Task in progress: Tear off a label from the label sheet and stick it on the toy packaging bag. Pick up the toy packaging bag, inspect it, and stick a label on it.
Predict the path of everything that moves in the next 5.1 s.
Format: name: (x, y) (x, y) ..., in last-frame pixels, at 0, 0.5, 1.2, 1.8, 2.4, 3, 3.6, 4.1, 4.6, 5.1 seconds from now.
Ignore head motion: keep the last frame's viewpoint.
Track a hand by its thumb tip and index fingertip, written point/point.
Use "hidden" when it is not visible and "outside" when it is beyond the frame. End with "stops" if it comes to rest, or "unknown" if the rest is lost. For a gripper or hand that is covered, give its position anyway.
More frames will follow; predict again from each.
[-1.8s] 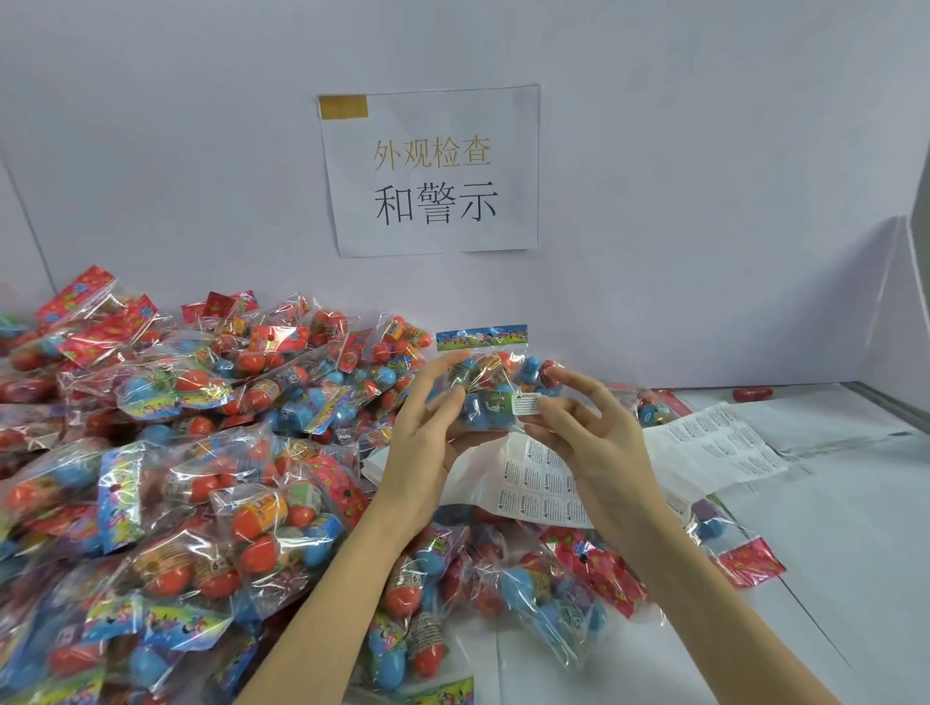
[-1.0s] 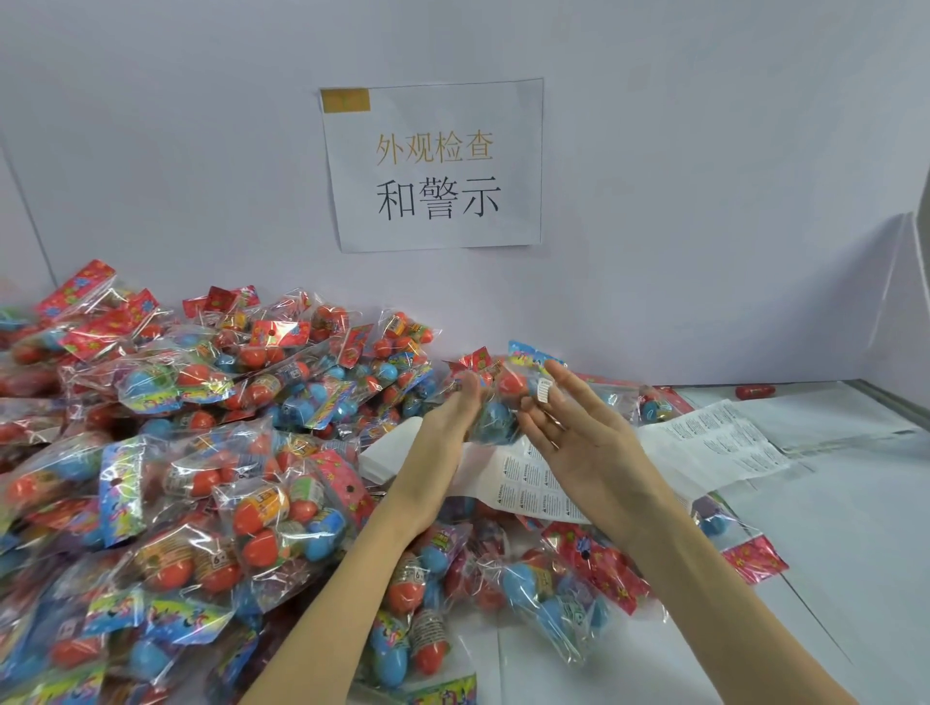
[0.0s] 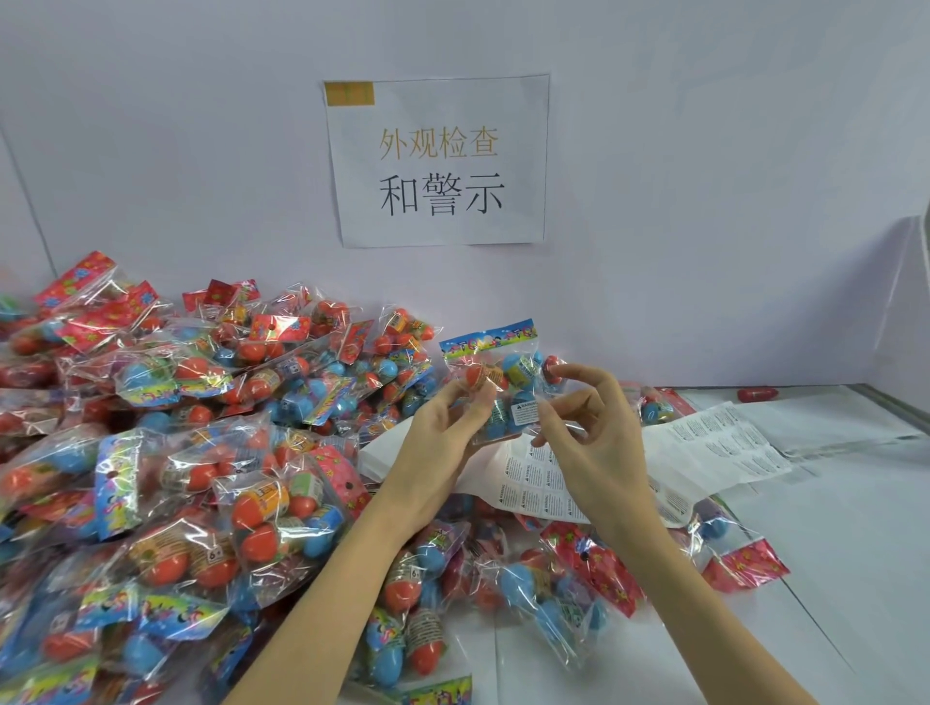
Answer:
toy egg bag with blue header: hidden hidden hidden hidden hidden (375, 344) (497, 396) (515, 424) (516, 440) (506, 441)
long white label sheet: (570, 477) (570, 477) (570, 477) (576, 474) (546, 476) (567, 483) (651, 463) stops
left hand: (496, 385)/(502, 382) (518, 413)/(498, 379) (522, 415)/(511, 384) (427, 424)/(400, 421) (444, 384)/(433, 433) (337, 338)/(343, 321) (458, 370)/(470, 359) (481, 388)/(489, 392) (471, 392)/(487, 395) (473, 376)/(480, 384)
right hand: (539, 403)/(552, 373) (534, 412)/(546, 377) (526, 403)/(523, 399) (712, 340)/(668, 321) (555, 404)/(519, 405) (522, 430)/(496, 435) (535, 395)/(495, 417) (548, 390)/(526, 388) (556, 392)/(542, 428) (534, 410)/(529, 420)

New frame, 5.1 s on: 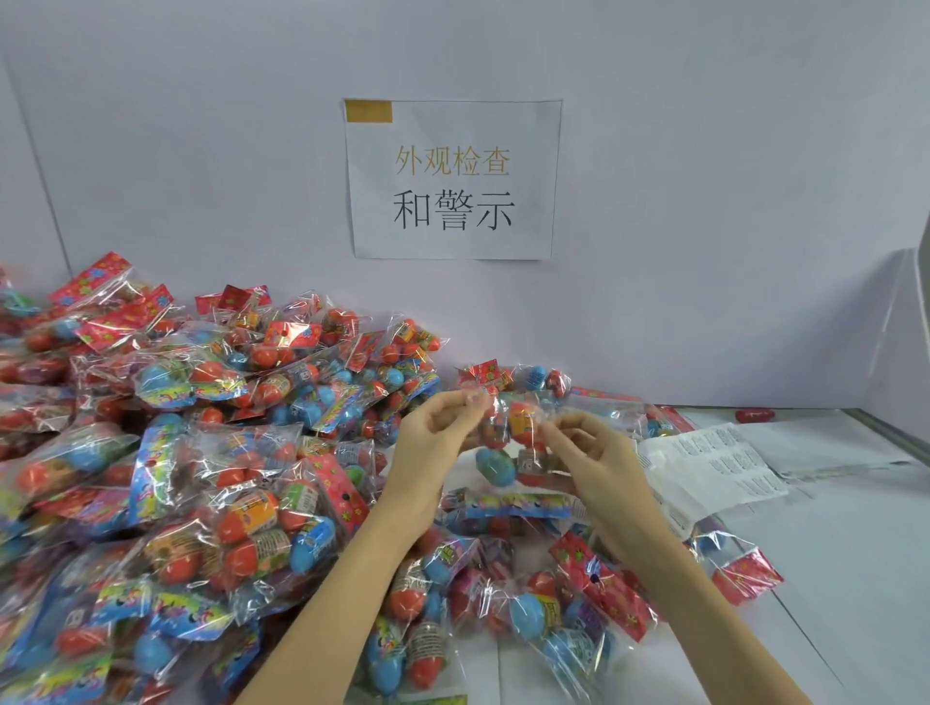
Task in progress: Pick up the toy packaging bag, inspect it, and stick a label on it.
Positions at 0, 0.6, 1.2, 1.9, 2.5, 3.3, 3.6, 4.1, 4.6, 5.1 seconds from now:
toy egg bag with blue header: (511, 454) (514, 444) (510, 459) (511, 425) (515, 436) (504, 413) (512, 406) (518, 405) (494, 391) (494, 394)
long white label sheet: (651, 480) (651, 480) (651, 480) (651, 480) (651, 480) (651, 480) (651, 480) (651, 480) (651, 480) (625, 479)
left hand: (482, 389)/(488, 397) (484, 391)/(488, 388) (489, 397)/(492, 421) (487, 410)/(482, 397) (475, 395)/(482, 397) (466, 391)/(466, 403) (526, 433)/(486, 349) (520, 436)/(512, 385) (497, 409)/(486, 403) (456, 417)/(490, 422)
right hand: (540, 424)/(534, 433) (573, 406)/(535, 425) (554, 409)/(519, 428) (536, 416)/(531, 384) (562, 409)/(532, 428) (547, 428)/(534, 427) (556, 439)/(546, 427) (543, 428)/(534, 434) (557, 411)/(515, 399) (518, 495)/(521, 427)

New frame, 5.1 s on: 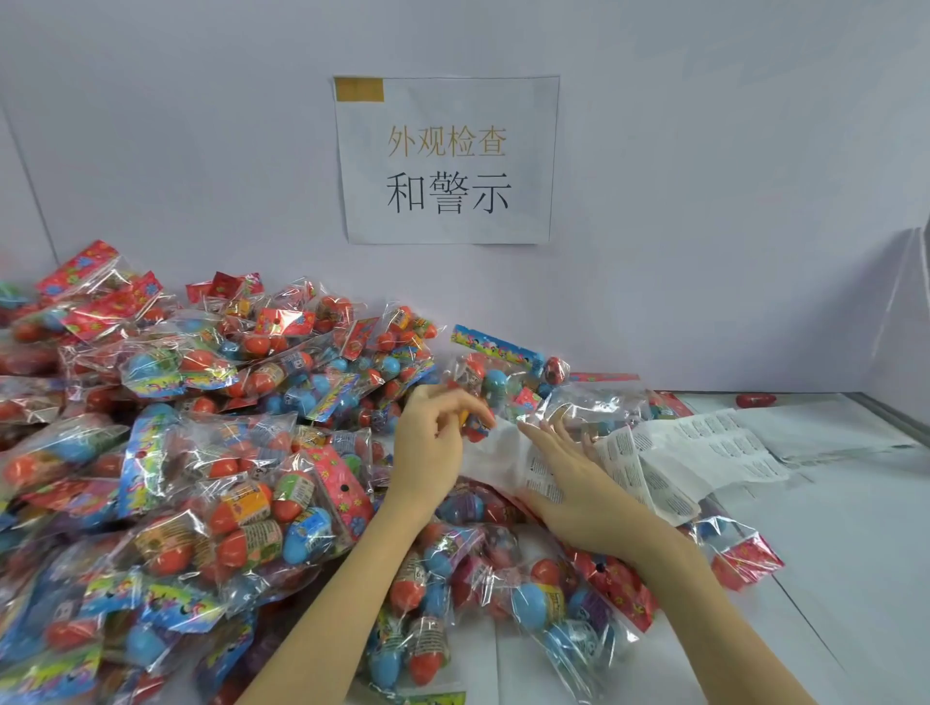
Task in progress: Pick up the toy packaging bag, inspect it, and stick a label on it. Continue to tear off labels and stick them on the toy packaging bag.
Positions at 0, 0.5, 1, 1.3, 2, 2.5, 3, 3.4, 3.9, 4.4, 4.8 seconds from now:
toy egg bag with blue header: (491, 381) (517, 378) (548, 399) (544, 401) (521, 390) (504, 397) (494, 381) (506, 381) (502, 367) (513, 380) (509, 385)
long white label sheet: (625, 465) (637, 473) (652, 475) (588, 490) (583, 479) (575, 472) (578, 477) (578, 488) (583, 479) stops
left hand: (452, 405)/(487, 409) (508, 456)/(531, 409) (513, 471)/(526, 447) (515, 450)/(514, 452) (517, 434)/(516, 436) (510, 434)/(509, 432) (477, 425)/(494, 423) (499, 444)/(505, 419) (518, 430)/(514, 403) (503, 420)/(522, 418) (517, 414)/(528, 435)
right hand: (516, 483)/(519, 414) (557, 419)/(546, 390) (567, 421)/(559, 397) (572, 426)/(573, 399) (554, 413)/(562, 394) (559, 434)/(516, 393) (531, 425)/(522, 387) (544, 415)/(542, 375) (545, 419)/(545, 389) (548, 411)/(548, 399) (541, 416)/(538, 398)

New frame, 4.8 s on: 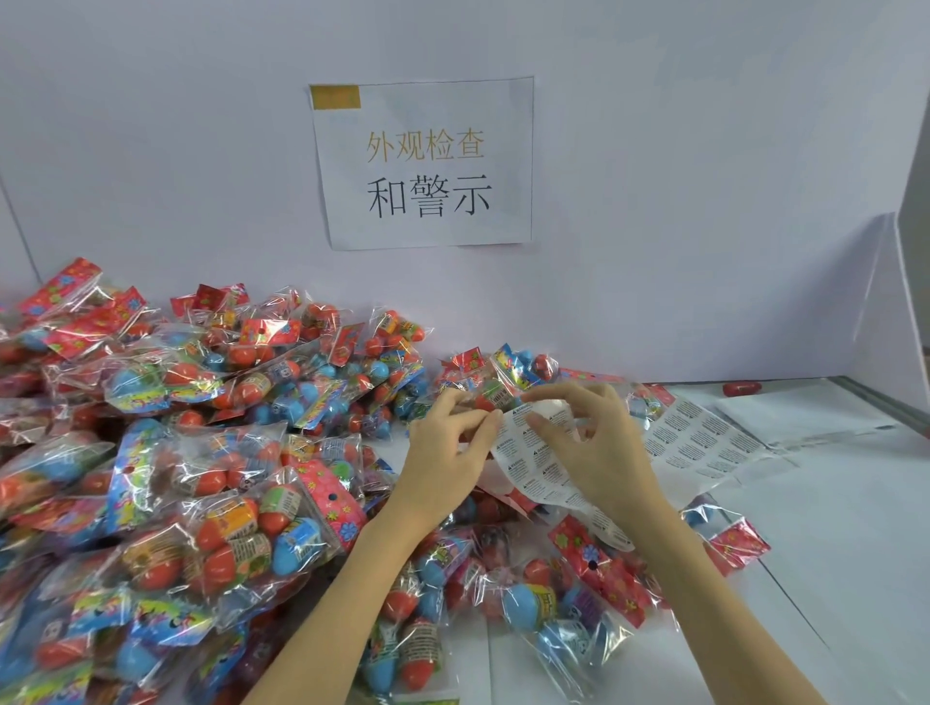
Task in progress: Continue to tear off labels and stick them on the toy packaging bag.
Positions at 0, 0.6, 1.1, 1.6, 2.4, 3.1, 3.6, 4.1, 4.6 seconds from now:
toy egg bag with blue header: (494, 384) (424, 360) (384, 346) (408, 341) (490, 406) (511, 390) (494, 380) (484, 376) (482, 375)
long white label sheet: (571, 474) (567, 451) (556, 486) stops
small white label: hidden (542, 382) (495, 414) (497, 413) (530, 394) (552, 374) (530, 392) (507, 410) (507, 410)
left hand: (502, 412)/(514, 432) (438, 381)/(449, 363) (409, 364)/(396, 346) (424, 362)/(416, 341) (536, 430)/(503, 379) (483, 396)/(506, 382) (485, 389)/(486, 364) (490, 399)/(484, 357) (503, 404)/(483, 358)
right hand: (526, 414)/(522, 396) (560, 385)/(548, 369) (505, 428)/(500, 423) (510, 422)/(505, 422) (536, 398)/(516, 386) (556, 383)/(542, 375) (537, 397)/(528, 386) (521, 402)/(527, 379) (521, 405)/(527, 385)

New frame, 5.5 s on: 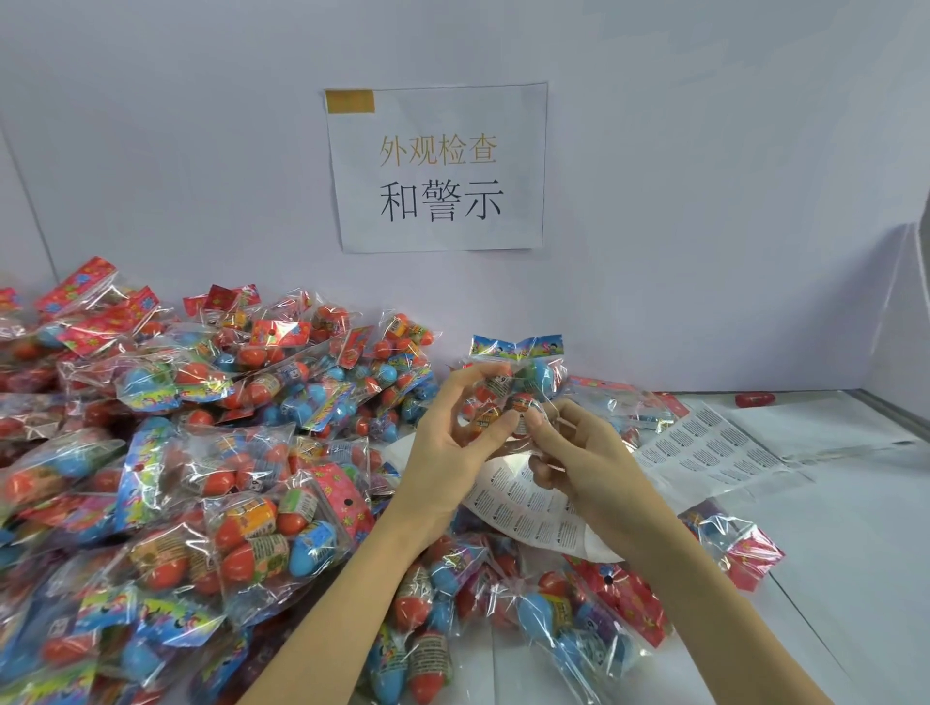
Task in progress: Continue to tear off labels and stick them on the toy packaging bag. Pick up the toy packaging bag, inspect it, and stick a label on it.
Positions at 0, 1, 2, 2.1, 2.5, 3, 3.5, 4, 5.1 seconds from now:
toy egg bag with red header: hidden hidden (430, 399) (431, 400) (489, 397) (509, 408) (504, 439) (513, 462) (511, 438)
left hand: (516, 412)/(505, 367) (476, 457)/(472, 434) (460, 430)/(456, 422) (460, 429)/(444, 410) (467, 385)/(456, 363) (465, 386)/(454, 373) (485, 387)/(494, 408) (492, 392)/(499, 390) (471, 381)/(480, 425)
right hand: (528, 416)/(528, 434) (593, 392)/(548, 375) (555, 413)/(529, 405) (553, 413)/(529, 405) (543, 409)/(525, 396) (545, 403)/(522, 396) (552, 399)/(525, 413) (533, 404)/(511, 428) (563, 393)/(519, 425)

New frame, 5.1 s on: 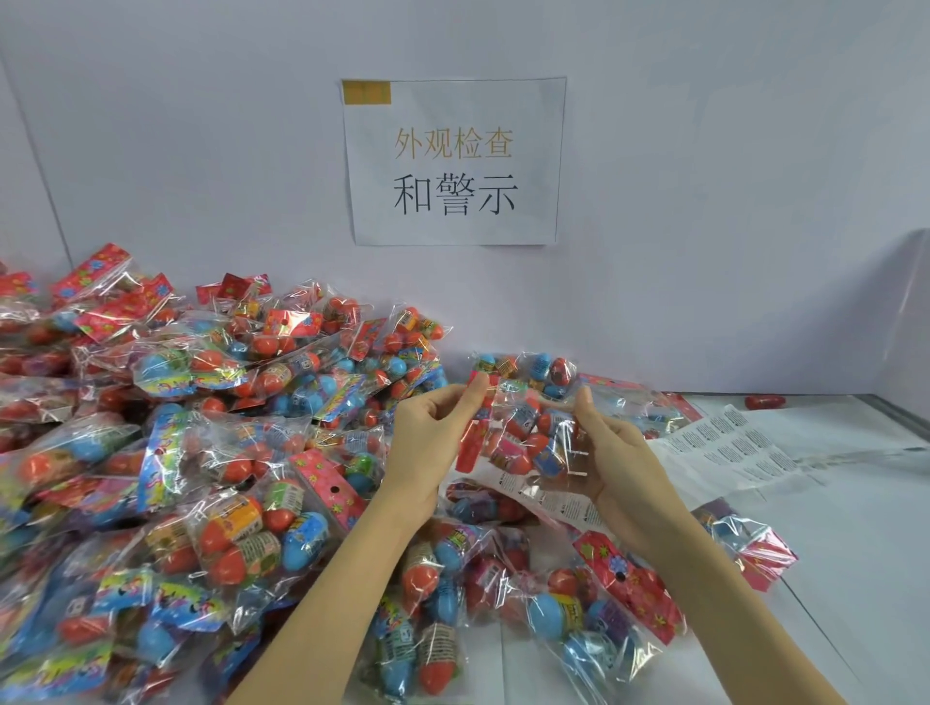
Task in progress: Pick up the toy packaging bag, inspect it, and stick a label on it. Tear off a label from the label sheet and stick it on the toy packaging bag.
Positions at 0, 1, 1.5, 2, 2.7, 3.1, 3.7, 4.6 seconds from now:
toy egg bag with red header: (523, 433) (500, 395) (511, 420) (514, 408) (458, 398) (495, 378) (475, 386) (487, 392)
long white label sheet: (589, 494) (589, 494) (589, 494) (589, 494) (613, 469) (606, 451) (629, 458) (622, 459)
left hand: (484, 375)/(492, 420) (458, 361)/(484, 393) (492, 384)/(495, 388) (471, 372)/(442, 377) (450, 390)/(477, 395) (507, 447)/(530, 387) (505, 418)/(498, 416) (499, 417)/(503, 410)
right hand: (576, 390)/(531, 421) (516, 436)/(501, 393) (555, 394)/(532, 403) (542, 408)/(540, 398) (551, 488)/(533, 407) (579, 414)/(587, 373) (541, 422)/(534, 416) (532, 433)/(540, 429)

